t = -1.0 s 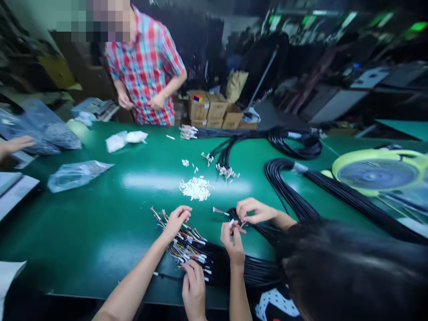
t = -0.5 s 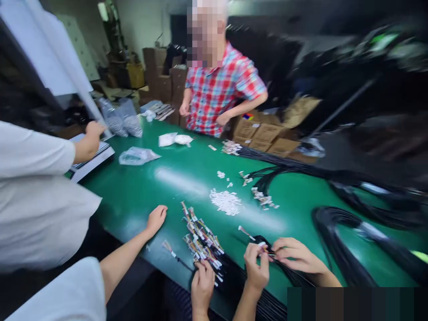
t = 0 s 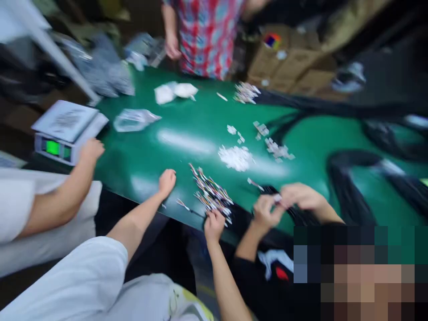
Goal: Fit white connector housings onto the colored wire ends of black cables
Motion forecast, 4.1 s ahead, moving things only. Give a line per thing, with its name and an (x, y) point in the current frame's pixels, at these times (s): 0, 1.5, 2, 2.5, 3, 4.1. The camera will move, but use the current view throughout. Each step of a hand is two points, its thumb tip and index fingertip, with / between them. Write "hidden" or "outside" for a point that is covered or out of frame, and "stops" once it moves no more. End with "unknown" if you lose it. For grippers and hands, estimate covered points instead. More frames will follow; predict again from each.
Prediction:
right hand: (201, 206)/(203, 204) (212, 215)/(207, 213) (214, 216)/(208, 215) (211, 215)/(206, 214) stops

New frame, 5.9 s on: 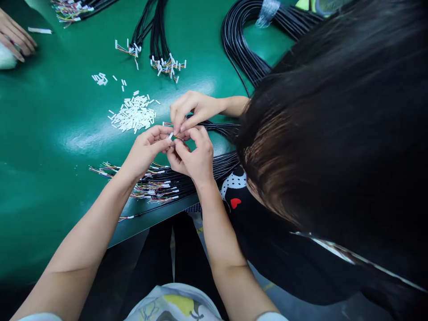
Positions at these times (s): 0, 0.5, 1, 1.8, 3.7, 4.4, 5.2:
right hand: (183, 137)/(178, 137) (159, 141)/(145, 132) (182, 175)/(181, 163) (169, 208)/(163, 205) unknown

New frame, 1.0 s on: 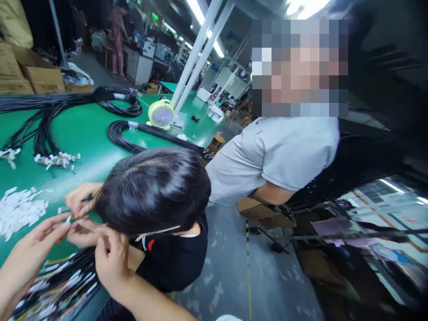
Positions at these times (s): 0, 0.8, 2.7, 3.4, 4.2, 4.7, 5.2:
black cable with colored wire ends: (42, 312) outside hidden (44, 316) outside outside outside
right hand: (99, 233)/(96, 224) (93, 291)/(82, 294) unknown

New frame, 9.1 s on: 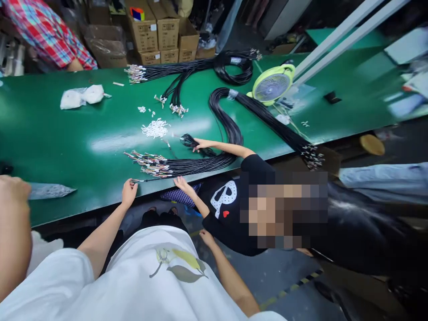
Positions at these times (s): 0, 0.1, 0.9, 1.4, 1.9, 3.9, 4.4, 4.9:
clear bag of white connectors: (72, 99) (72, 99) (72, 99) (72, 99) (72, 99) hidden hidden (111, 134)
left hand: (136, 183)/(132, 179) (137, 183)/(133, 179) (123, 149)/(120, 148) (141, 129)/(133, 119) (153, 110)/(156, 108) unknown

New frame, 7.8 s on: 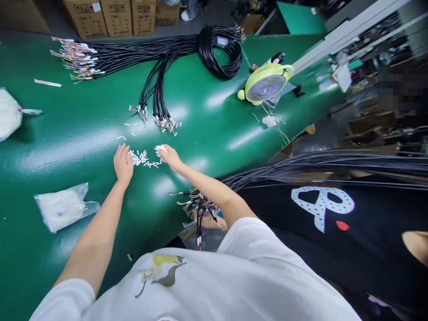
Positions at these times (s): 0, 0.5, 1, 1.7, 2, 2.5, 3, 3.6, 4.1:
clear bag of white connectors: (62, 208) (62, 208) (58, 208) (50, 218) (54, 217) (55, 222) (55, 211) stops
handful of white connector housings: (161, 149) (149, 131) (106, 183) (88, 211) (96, 206) (92, 209) (83, 204) (79, 203) hidden
left hand: (129, 155)/(130, 147) (172, 226)/(177, 225) (89, 209)/(68, 206) (78, 216)/(86, 207) (81, 213)/(89, 207) (80, 212)/(84, 207) (72, 212)/(74, 205) (72, 211)/(74, 204) (60, 211)/(63, 204)
right hand: (158, 149)/(159, 151) (150, 128)/(148, 136) (102, 183)/(107, 182) (78, 218)/(83, 214) (80, 208)/(85, 206) (73, 201)/(73, 208) (75, 197)/(72, 202) (70, 194)/(71, 201) (83, 192)/(77, 196)

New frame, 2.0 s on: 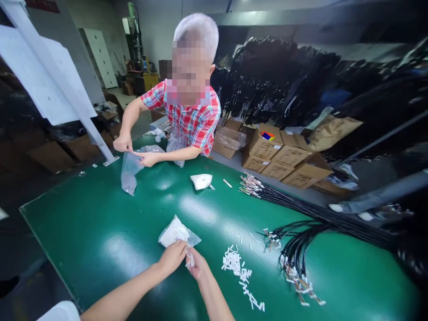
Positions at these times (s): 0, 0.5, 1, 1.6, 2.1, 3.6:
handful of white connector housings: (190, 259) (191, 258) (191, 248) (190, 244) hidden hidden
left hand: (183, 251)/(187, 253) (184, 250)/(188, 249) (181, 243)/(185, 241) (182, 243)/(186, 240) (181, 236)/(184, 233) (172, 268)/(173, 265)
right hand: (183, 246)/(187, 249) (190, 239)/(188, 243) (193, 239)/(191, 240) (194, 234)/(189, 238) (199, 242)/(193, 239) (178, 262)/(177, 259)

